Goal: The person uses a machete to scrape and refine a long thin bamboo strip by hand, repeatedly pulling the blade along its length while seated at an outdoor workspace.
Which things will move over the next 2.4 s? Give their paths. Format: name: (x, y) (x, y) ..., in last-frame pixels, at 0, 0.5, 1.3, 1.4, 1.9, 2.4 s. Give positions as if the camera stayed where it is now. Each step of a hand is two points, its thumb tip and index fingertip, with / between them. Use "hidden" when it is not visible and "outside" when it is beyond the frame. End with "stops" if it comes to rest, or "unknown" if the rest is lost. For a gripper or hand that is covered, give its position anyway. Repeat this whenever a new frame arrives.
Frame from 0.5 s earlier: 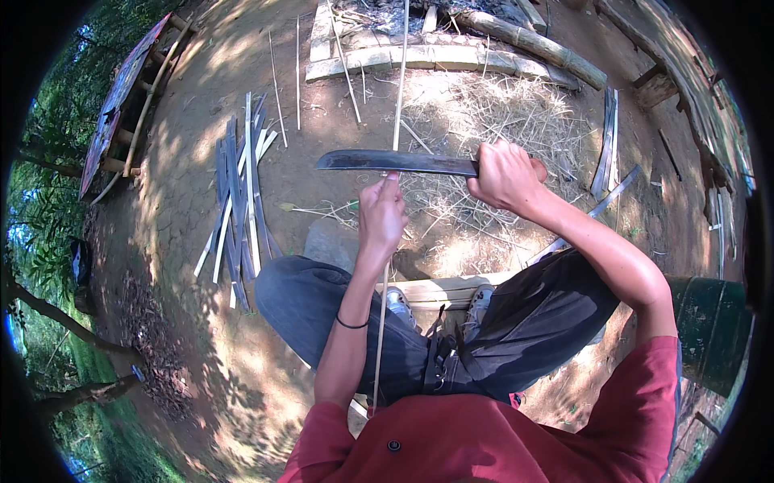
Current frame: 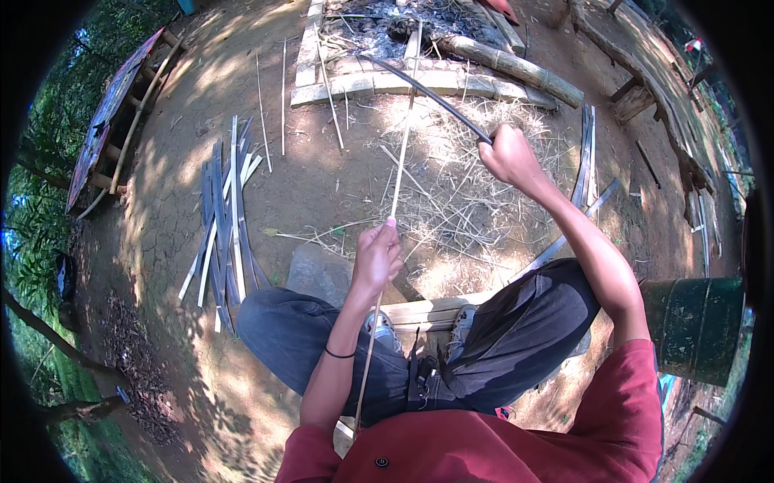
machete with wooden handle: (445, 105) (409, 202) (413, 185) (419, 173) (466, 117) (410, 192)
long thin bamboo strip: (393, 215) (382, 217) (396, 224) (404, 230) (427, 218) (400, 213)
left hand: (392, 218)/(391, 246) (381, 214)/(377, 245) (394, 231)/(398, 240) (400, 234)/(409, 242) (416, 230)/(439, 249) (409, 215)/(413, 224)
right hand: (487, 147)/(502, 160) (456, 202)/(471, 203) (435, 216)/(449, 220) (423, 214)/(435, 222) (445, 159)/(455, 172) (455, 214)/(458, 214)

